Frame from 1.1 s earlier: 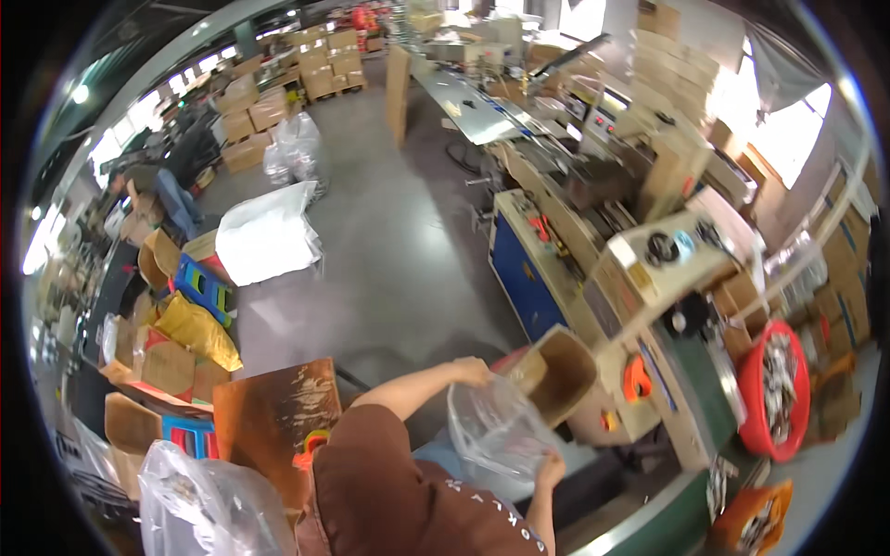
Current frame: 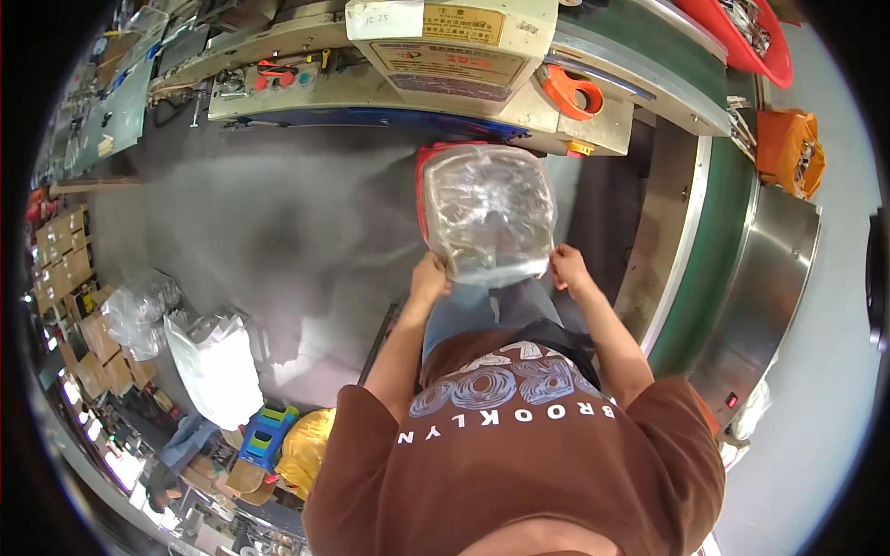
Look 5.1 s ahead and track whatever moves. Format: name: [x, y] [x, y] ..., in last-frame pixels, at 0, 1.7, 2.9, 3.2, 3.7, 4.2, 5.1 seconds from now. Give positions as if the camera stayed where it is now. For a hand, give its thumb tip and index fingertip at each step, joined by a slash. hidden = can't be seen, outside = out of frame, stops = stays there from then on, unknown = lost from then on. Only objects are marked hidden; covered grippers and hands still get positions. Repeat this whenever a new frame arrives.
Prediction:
clear plastic bag: [489, 215] [508, 212] stops
left hand: [442, 262]/[444, 261] [246, 250]/[254, 251] [94, 127]/[94, 127] [105, 97]/[105, 95] stops
right hand: [549, 250]/[546, 260] [394, 177]/[396, 185] [90, 135]/[96, 122] [104, 130]/[110, 116] stops

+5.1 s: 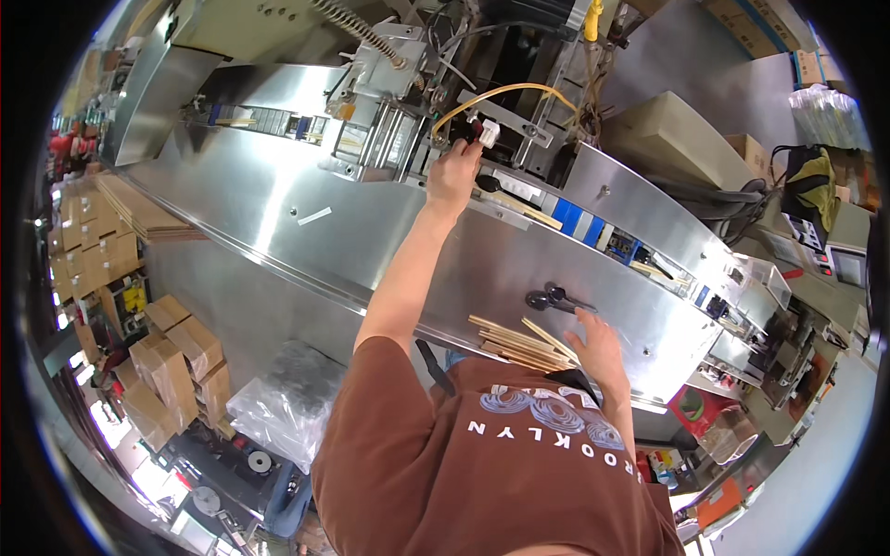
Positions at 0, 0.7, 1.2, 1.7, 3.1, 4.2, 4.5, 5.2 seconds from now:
black plastic spoons: hidden [458, 192] [473, 216] [485, 260] [452, 281] stops
left hand: [474, 156]/[477, 148] [449, 192]/[457, 179] [462, 216]/[474, 206] [480, 282]/[499, 264] [654, 352]/[665, 341] [706, 394]/[707, 384] [708, 393]/[715, 378] [708, 387]/[709, 379]
right hand: [572, 334]/[581, 312] [575, 304]/[580, 283] [576, 325]/[582, 297] [567, 315]/[571, 294] [657, 424]/[658, 420] [771, 350]/[768, 352] [769, 354]/[768, 355] [767, 345]/[766, 345]

